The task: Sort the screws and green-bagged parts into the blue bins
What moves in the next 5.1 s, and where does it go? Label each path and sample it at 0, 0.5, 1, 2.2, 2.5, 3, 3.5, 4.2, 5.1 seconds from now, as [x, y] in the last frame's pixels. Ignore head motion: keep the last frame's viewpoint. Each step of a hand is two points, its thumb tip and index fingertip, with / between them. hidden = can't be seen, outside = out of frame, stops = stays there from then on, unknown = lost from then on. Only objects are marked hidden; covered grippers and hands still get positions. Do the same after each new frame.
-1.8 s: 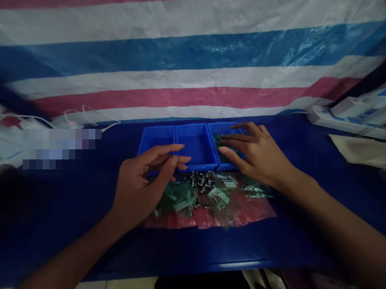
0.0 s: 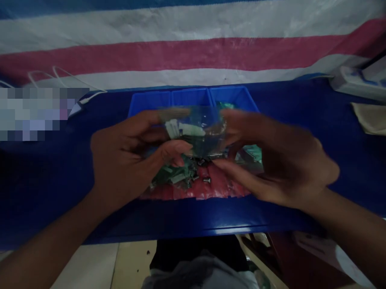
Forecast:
green bag of anchors and screws: [194, 132] [215, 150] [195, 134] [231, 113] [231, 113] [231, 113] [231, 113] [231, 113] hidden
green bag of anchors and screws: hidden hidden hidden [234, 166] [242, 164] [234, 138] [200, 129] [208, 159] [230, 115]
left hand: [191, 140]/[187, 123] [188, 145]/[213, 116] [187, 137]/[185, 116] [175, 121]/[180, 115] [177, 125]/[187, 122] [195, 153]/[219, 135] [181, 126]/[180, 127] unknown
right hand: [217, 161]/[210, 132] [217, 150]/[227, 132] [225, 146]/[208, 120] [228, 162]/[205, 149] [232, 159]/[211, 151] [243, 127]/[238, 116] [226, 146]/[217, 111] [226, 145]/[222, 124] [229, 110]/[226, 113]

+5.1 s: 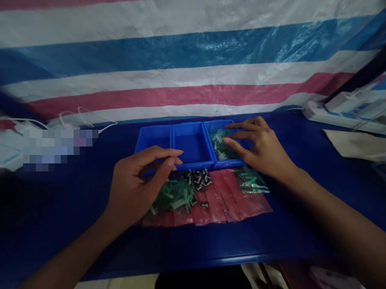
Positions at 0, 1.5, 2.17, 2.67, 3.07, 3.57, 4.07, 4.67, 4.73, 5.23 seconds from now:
green bag of anchors and screws: [252, 181] [214, 182] [197, 154] [190, 157] [225, 121] [228, 145] [221, 146] [198, 168] [201, 163] [198, 176]
left hand: [174, 160]/[183, 156] [182, 175]/[201, 164] [191, 173]/[187, 141] [177, 159]/[180, 162] [175, 153]/[178, 140] [174, 150]/[177, 146] [168, 150]/[174, 147] [177, 160]/[185, 139] [183, 166]/[189, 147] [185, 169]/[187, 154]
right hand: [222, 142]/[220, 142] [223, 165]/[217, 159] [211, 157]/[211, 147] [211, 167]/[201, 145] [236, 130]/[237, 108] [242, 137]/[226, 136] [234, 154]/[224, 160] [222, 171]/[201, 171] [222, 170]/[205, 166] [213, 176]/[203, 159]

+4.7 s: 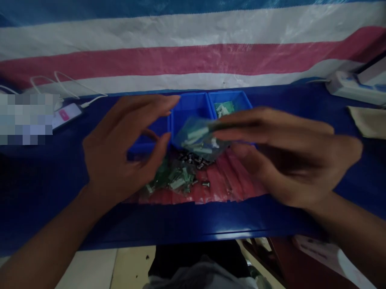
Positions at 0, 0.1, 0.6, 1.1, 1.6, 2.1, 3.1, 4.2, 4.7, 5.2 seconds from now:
green bag of anchors and screws: [200, 138] [204, 132] [199, 150] [200, 130] [210, 129] [206, 138] [230, 116] [229, 110] stops
green bag of anchors and screws: [179, 177] [179, 177] [179, 177] [179, 177] [179, 177] [179, 177] [176, 178] hidden [207, 154] [201, 150]
left hand: [172, 132]/[183, 103] [180, 140]/[188, 114] [183, 141]/[185, 121] [179, 132]/[170, 131] [177, 143]/[185, 104] [188, 148]/[203, 144] [178, 159]/[186, 151] unknown
right hand: [231, 145]/[205, 142] [230, 144]/[211, 135] [218, 152]/[209, 124] [225, 147]/[215, 122] [221, 137]/[218, 119] [216, 138]/[213, 136] [226, 122]/[217, 119] [211, 156]/[193, 157] [215, 151]/[203, 135] [216, 147]/[199, 130]

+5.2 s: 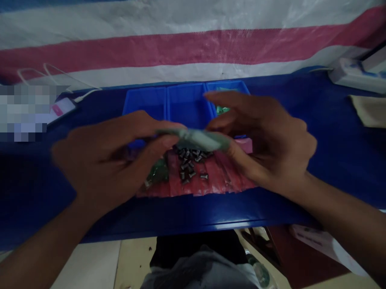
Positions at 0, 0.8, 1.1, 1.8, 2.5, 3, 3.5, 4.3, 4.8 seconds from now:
green bag of anchors and screws: [196, 139] [199, 142] [194, 134] [227, 108] [229, 106] stops
green bag of anchors and screws: hidden hidden hidden hidden [145, 164] [139, 169] [189, 165] [201, 173] [201, 173]
green bag of anchors and screws: hidden hidden hidden hidden hidden hidden hidden [123, 166] [194, 145]
right hand: [213, 136]/[194, 117] [207, 142]/[212, 126] [216, 129]/[206, 123] [234, 106]/[228, 104] [169, 183]/[148, 177] [148, 178]/[144, 173] [207, 183]/[201, 179] [146, 180]/[136, 175] [208, 147]/[197, 148]

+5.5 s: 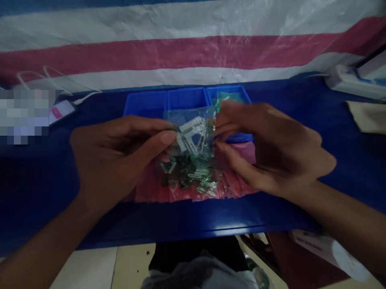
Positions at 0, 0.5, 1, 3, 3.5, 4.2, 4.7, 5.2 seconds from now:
green bag of anchors and screws: [192, 135] [206, 125] [198, 149] [229, 102] [229, 102] [229, 102] [229, 102] hidden
green bag of anchors and screws: [198, 156] [198, 156] hidden [199, 157] [194, 152] [198, 138] [230, 96] [226, 112]
left hand: [175, 131]/[173, 126] [173, 139]/[188, 94] [170, 139]/[182, 146] [181, 153]/[215, 139] [188, 146]/[185, 120] [173, 135]/[178, 137] [176, 127]/[182, 129] [174, 129]/[180, 133]
right hand: [218, 148]/[203, 109] [218, 132]/[223, 134] [214, 136]/[207, 139] [209, 141]/[206, 139] [217, 146]/[208, 145] [216, 138]/[208, 111] [244, 100]/[242, 89] [241, 112]/[232, 108]

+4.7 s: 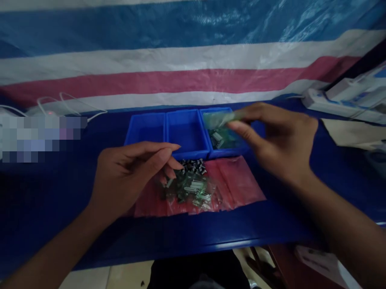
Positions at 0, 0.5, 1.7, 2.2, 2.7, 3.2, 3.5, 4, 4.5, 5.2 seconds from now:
green bag of anchors and screws: [197, 191] [197, 191] [181, 163] [207, 134] [187, 162] [223, 123] [218, 129] stops
green bag of anchors and screws: [218, 121] [218, 130] [218, 130] [218, 130] [218, 130] hidden hidden hidden hidden hidden
green bag of anchors and screws: [170, 186] [170, 186] [170, 186] [170, 186] [170, 186] [170, 186] [170, 186] [166, 190] [178, 161] [184, 160]
right hand: [229, 124]/[227, 116] [231, 131]/[223, 127] [192, 173]/[180, 152] [209, 154]/[221, 148] [207, 163]/[195, 159] [229, 112]/[231, 105] [220, 125]/[214, 108] [213, 141]/[212, 109] [192, 171]/[181, 157] [210, 160]/[191, 149]

